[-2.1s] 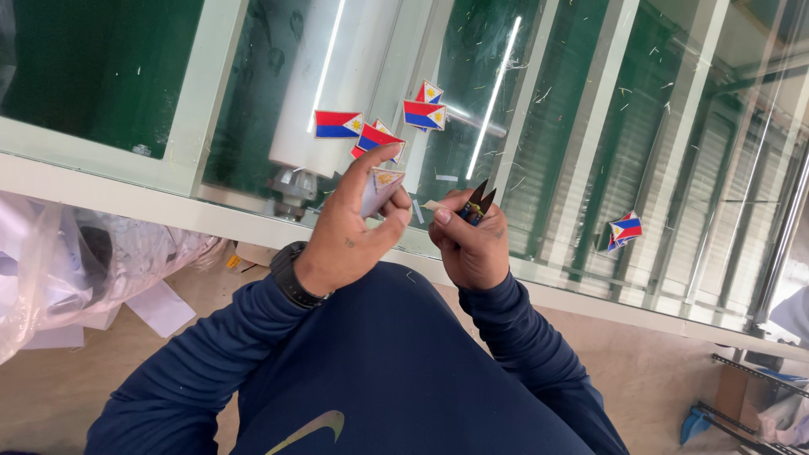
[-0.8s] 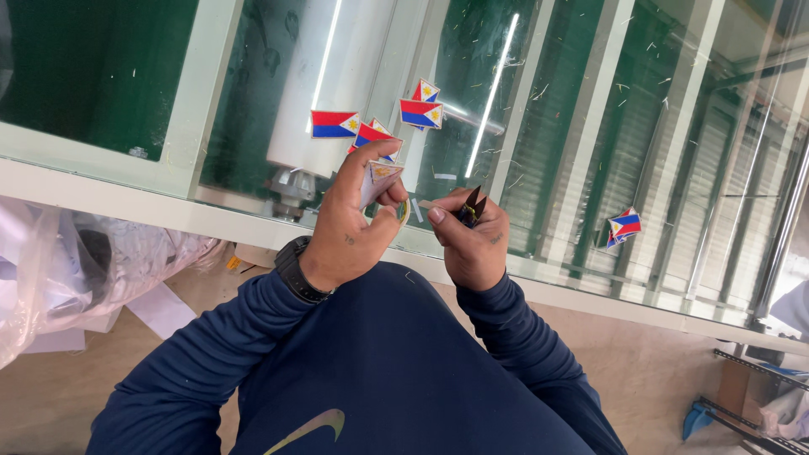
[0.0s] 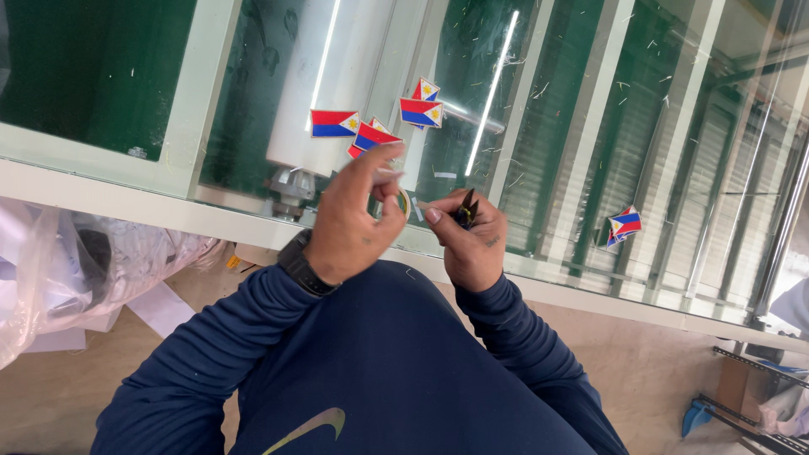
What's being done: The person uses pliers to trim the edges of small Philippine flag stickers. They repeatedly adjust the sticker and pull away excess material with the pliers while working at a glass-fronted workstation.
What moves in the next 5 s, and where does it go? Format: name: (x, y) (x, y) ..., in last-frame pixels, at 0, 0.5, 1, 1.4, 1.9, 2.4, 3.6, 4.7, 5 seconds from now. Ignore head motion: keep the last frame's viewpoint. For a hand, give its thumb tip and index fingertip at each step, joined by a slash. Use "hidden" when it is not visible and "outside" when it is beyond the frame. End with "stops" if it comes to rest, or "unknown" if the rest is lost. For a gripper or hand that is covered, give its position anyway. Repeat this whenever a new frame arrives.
small black thread snips (pliers): (466, 211) (463, 259) (435, 263) (436, 264) (434, 269) (430, 266) (431, 262) (453, 233) (457, 201)
Philippine flag patch: (386, 176) (410, 202) (423, 200) (428, 200) (424, 205) (422, 203) (427, 203) (406, 172) (410, 168)
small strip of white tape: (425, 206) (429, 225) hidden hidden hidden hidden hidden (415, 200) hidden
left hand: (389, 198)/(392, 142) (385, 161)/(422, 165) (399, 206)/(430, 162) (403, 214)/(436, 163) (399, 215)/(435, 167) (400, 215)/(433, 165) (410, 228)/(433, 165) (409, 199)/(410, 127) (406, 194)/(427, 145)
right hand: (429, 212)/(431, 213) (438, 227)/(444, 219) (427, 225)/(426, 217) (429, 223)/(430, 219) (428, 224)/(424, 223) (425, 224)/(418, 222) (436, 226)/(430, 222) (426, 219)/(434, 204) (431, 196)/(433, 193)

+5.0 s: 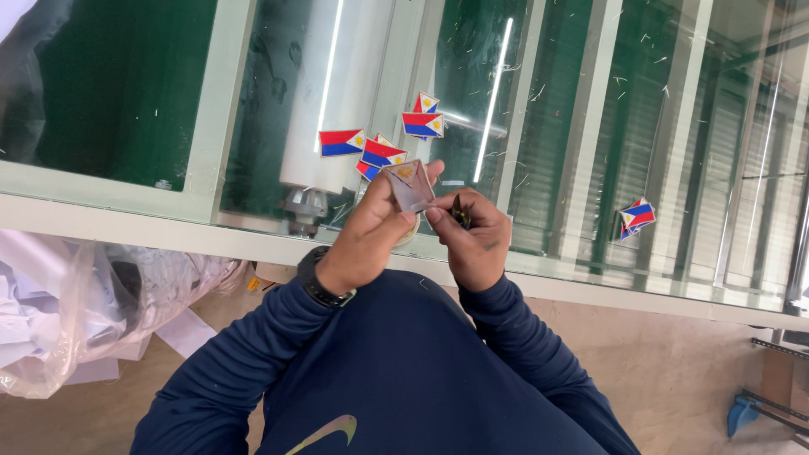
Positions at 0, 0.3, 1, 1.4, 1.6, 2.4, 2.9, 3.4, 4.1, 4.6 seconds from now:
small black thread snips (pliers): (459, 214) (479, 199) (468, 216) (469, 222) (499, 233) (471, 199) (469, 199) (464, 192) (458, 193) (441, 195)
Philippine flag patch: (410, 186) (422, 182) (418, 182) (420, 179) (418, 173) (433, 170) (431, 172) (429, 167) (424, 184) (418, 196)
left hand: (407, 212)/(424, 161) (353, 179)/(359, 175) (427, 203)/(410, 205) (429, 196)/(427, 195) (430, 191)/(441, 189) (440, 200)/(451, 199) (439, 196)/(453, 192) (439, 191)/(449, 188) (436, 192)/(444, 173) (425, 183)/(424, 180)
right hand: (433, 211)/(435, 208) (449, 203)/(449, 202) (436, 209)/(440, 207) (437, 208)/(445, 199) (471, 227)/(489, 186) (463, 204)/(481, 186) (463, 202)/(480, 186) (463, 199)/(478, 184) (453, 199)/(465, 181) (439, 203)/(451, 185)

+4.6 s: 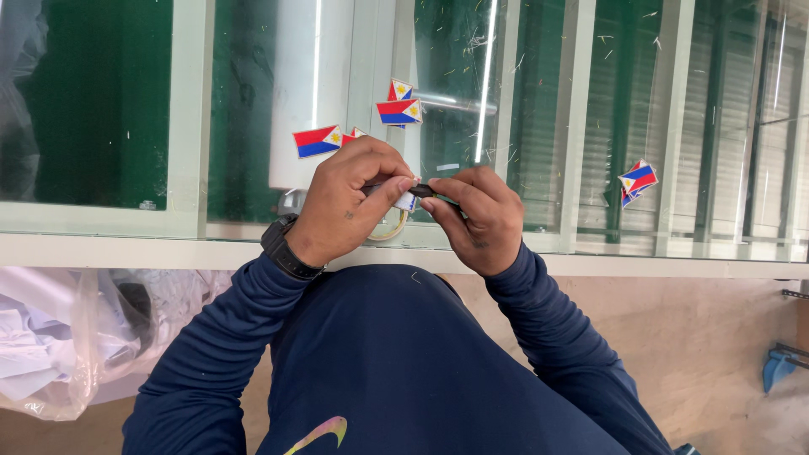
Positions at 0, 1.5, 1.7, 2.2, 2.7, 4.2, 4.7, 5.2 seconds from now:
small black thread snips (pliers): (426, 192) (455, 192) (463, 189) (471, 187) (441, 191) (470, 195) (453, 198) (452, 198)
Philippine flag patch: (402, 196) (411, 196) (418, 198) (425, 193) (431, 218) (429, 213) (421, 221) (415, 223)
left hand: (407, 183)/(406, 179) (396, 217)/(410, 157) (403, 216)/(415, 168) (407, 211)/(418, 158) (409, 222)/(426, 162) (354, 192)/(369, 176) (415, 208)/(407, 215) (319, 189)/(336, 200)
right hand: (425, 200)/(434, 180) (439, 203)/(432, 201) (443, 196)/(434, 195) (463, 197)/(451, 195) (439, 203)/(441, 201) (450, 209)/(449, 210) (434, 211)/(433, 215) (432, 213)/(429, 214)

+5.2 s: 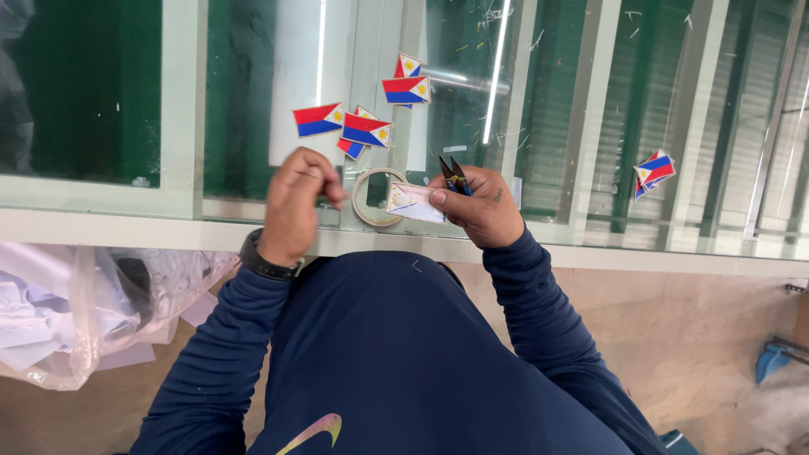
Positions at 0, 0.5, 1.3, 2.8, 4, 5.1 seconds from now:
small black thread snips (pliers): (455, 177) (483, 169) (468, 192) (476, 191) (466, 200) (499, 202)
Philippine flag patch: (416, 202) (438, 192) (424, 195) (416, 195) (420, 198) (417, 186)
left hand: (315, 162)/(333, 174) (365, 192)/(337, 160) (413, 194)/(414, 192) (411, 206)/(416, 193) (419, 210)/(422, 188) (408, 193)/(413, 176)
right hand: (434, 193)/(431, 193) (457, 184)/(455, 184) (440, 194)/(435, 194) (463, 202)/(477, 169) (448, 202)/(474, 184) (477, 207)/(478, 190)

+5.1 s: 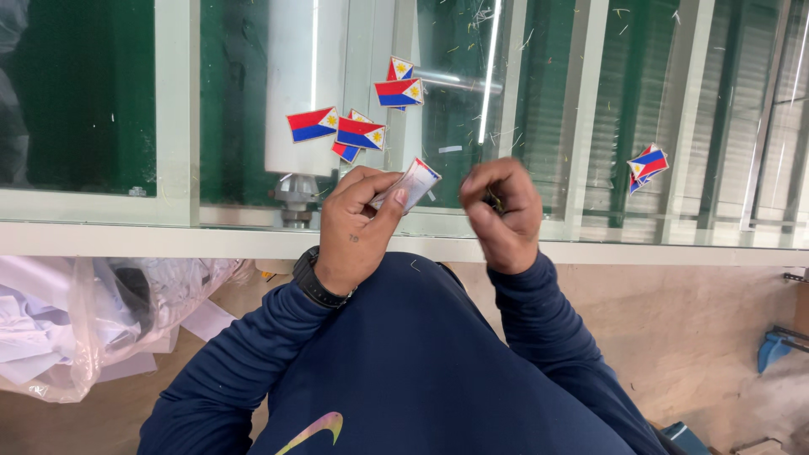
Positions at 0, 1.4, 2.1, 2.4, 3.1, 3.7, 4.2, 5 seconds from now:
small black thread snips (pliers): (492, 200) (459, 191) (478, 166) (481, 179) (487, 225) (476, 232) (475, 230) (461, 219)
Philippine flag patch: (410, 185) (425, 203) (418, 204) (416, 211) (416, 234) (419, 238) (420, 237) (415, 231)
left hand: (401, 192)/(406, 175) (416, 212)/(422, 199) (415, 209)/(420, 203) (409, 217)/(410, 207) (414, 230)/(419, 226) (418, 237)/(423, 231) (420, 236)/(426, 230) (419, 229)/(420, 224)
right hand: (469, 205)/(471, 187) (440, 210)/(438, 183) (445, 174)/(447, 177) (449, 194)/(442, 172) (481, 235)/(477, 216) (472, 245)/(469, 225) (473, 244)/(470, 224) (445, 226)/(443, 217)

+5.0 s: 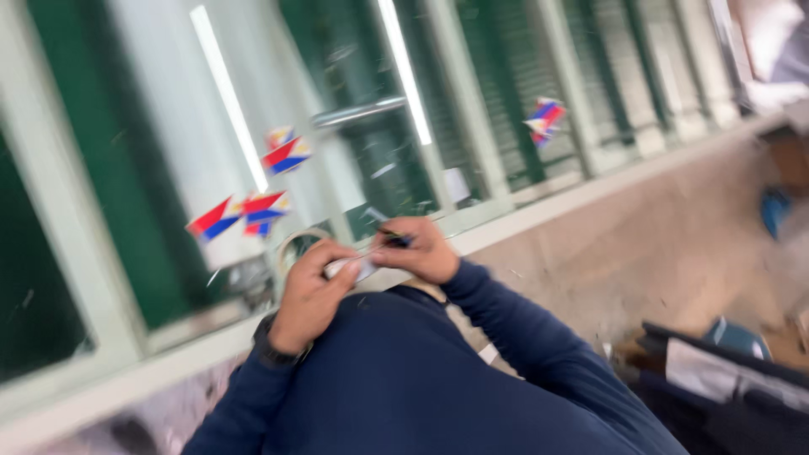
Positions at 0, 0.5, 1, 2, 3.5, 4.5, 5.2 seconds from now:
small black thread snips (pliers): (393, 236) (443, 217) (571, 135) (392, 198) (390, 210) (390, 180) (352, 194)
Philippine flag patch: (353, 267) (417, 216) (629, 124) (519, 121) stops
Philippine flag patch: (215, 219) (215, 219) (215, 219) (215, 219) (283, 217) (334, 198) (267, 214)
Philippine flag patch: (264, 207) (264, 207) (264, 207) (264, 207) hidden (354, 226) (320, 221)
left hand: (355, 264)/(356, 258) (357, 234)/(356, 233) unknown
right hand: (380, 249)/(377, 241) (419, 227)/(424, 216) (559, 148)/(589, 128) (391, 205)/(389, 213) (373, 227)/(363, 213) (365, 206)/(359, 195) (333, 213)/(319, 195)

